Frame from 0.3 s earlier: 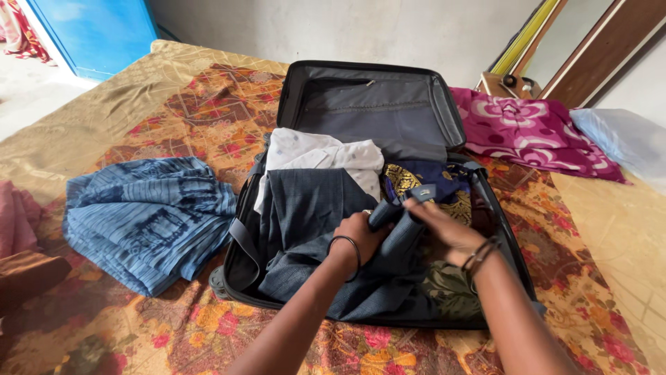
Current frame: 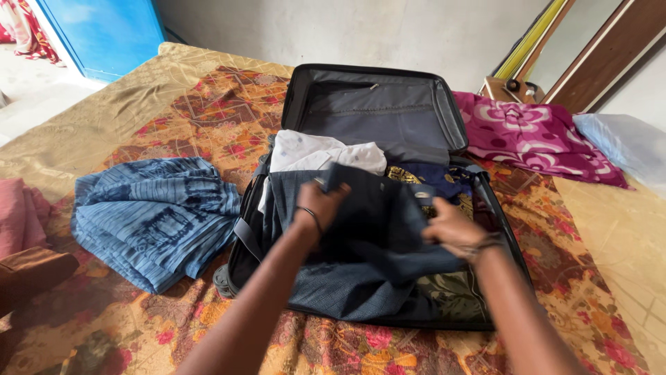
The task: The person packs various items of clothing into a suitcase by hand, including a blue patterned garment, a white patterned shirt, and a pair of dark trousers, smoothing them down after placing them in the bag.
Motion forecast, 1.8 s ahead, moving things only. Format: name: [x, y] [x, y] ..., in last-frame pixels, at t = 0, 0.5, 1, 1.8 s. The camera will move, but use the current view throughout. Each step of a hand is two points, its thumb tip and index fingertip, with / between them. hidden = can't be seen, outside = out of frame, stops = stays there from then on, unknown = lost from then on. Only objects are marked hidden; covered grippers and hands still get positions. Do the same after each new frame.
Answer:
dark blue-grey trousers: [359, 240] [386, 234] [461, 204] [491, 246]
left hand: [349, 187]/[345, 190] [412, 179]/[398, 156] [332, 238]/[317, 225] [314, 240]/[312, 210]
right hand: [428, 236]/[434, 204] [436, 211]/[452, 157] [566, 119]/[575, 111] [552, 214]/[559, 207]

